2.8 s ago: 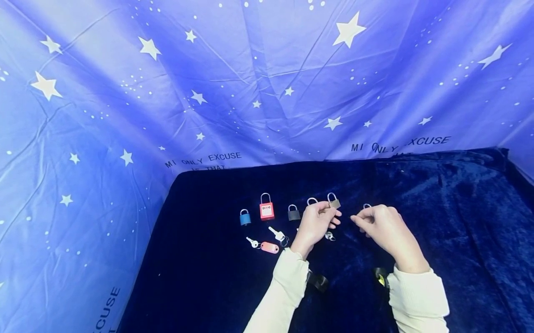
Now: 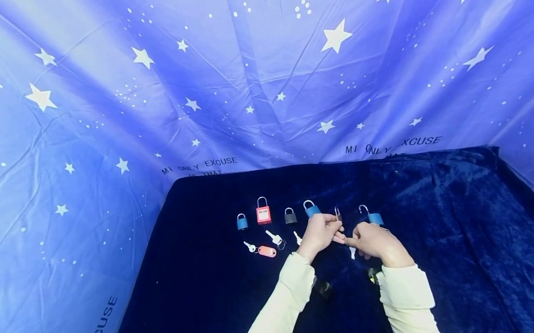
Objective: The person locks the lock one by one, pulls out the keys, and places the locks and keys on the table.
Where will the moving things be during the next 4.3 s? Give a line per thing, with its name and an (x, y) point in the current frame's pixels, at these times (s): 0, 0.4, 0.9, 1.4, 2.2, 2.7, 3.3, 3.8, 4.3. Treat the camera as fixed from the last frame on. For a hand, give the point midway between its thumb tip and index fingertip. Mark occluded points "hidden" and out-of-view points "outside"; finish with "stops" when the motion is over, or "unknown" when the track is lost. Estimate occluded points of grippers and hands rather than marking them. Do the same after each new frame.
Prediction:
blue padlock: (373, 217) (373, 217) (373, 217) (373, 217) (373, 217) (376, 221) (371, 221) (362, 220) (358, 219)
key with green tag: hidden hidden hidden hidden (384, 241) (384, 241) (381, 241) (378, 240) (374, 236)
left hand: (350, 224) (349, 224) (347, 224) (347, 214) (367, 223) (369, 225) (369, 224) (368, 223) (361, 218)
right hand: (358, 247) (359, 248) (363, 242) (363, 224) (391, 217) (385, 222) (384, 223) (378, 222) (372, 218)

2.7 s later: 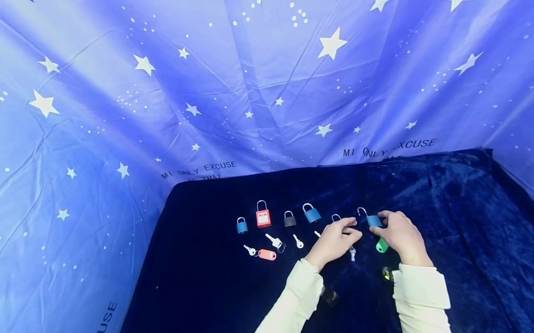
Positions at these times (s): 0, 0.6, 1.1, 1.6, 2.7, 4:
blue padlock: (372, 220) (368, 220) (361, 219) (357, 217) (348, 217) (331, 213)
key with green tag: (381, 243) (379, 242) (376, 241) (372, 236) (363, 233) (350, 233)
left hand: (367, 226) (367, 226) (366, 225) (360, 219) (344, 206) (337, 201)
right hand: (383, 223) (382, 224) (376, 223) (370, 219) (363, 218) (348, 215)

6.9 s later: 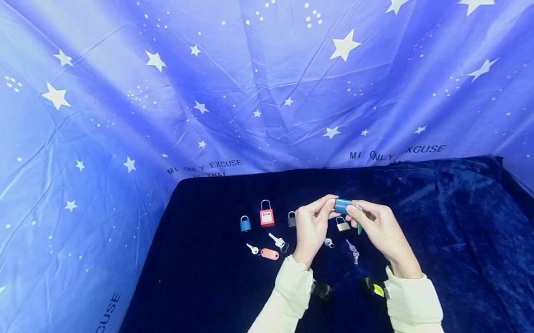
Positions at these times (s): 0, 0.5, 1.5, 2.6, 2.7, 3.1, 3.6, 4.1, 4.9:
blue padlock: (341, 205) (341, 206) (336, 203) (335, 205) (336, 205) (338, 207) (333, 204) (345, 205) (362, 212)
key with green tag: (359, 226) (359, 226) (355, 220) (354, 221) (356, 221) (368, 216) (381, 219) (392, 228) (384, 234)
right hand: (354, 209) (355, 210) (357, 207) (360, 210) (361, 210) (364, 215) (381, 218) (390, 220) (392, 235)

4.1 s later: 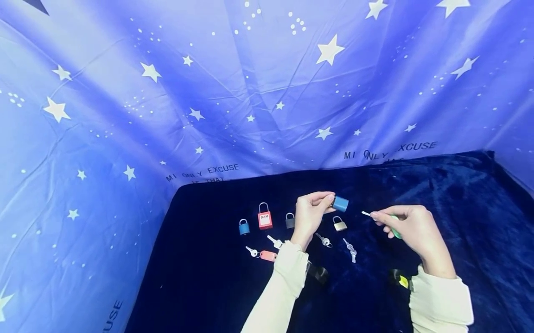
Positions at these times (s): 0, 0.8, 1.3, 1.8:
blue padlock: (339, 203) (356, 210) (363, 215) (364, 214)
key with green tag: (385, 225) (379, 231) (380, 246) (381, 249)
left hand: (341, 196) (362, 201) (370, 206) (371, 206)
right hand: (382, 217) (386, 231) (391, 241) (392, 243)

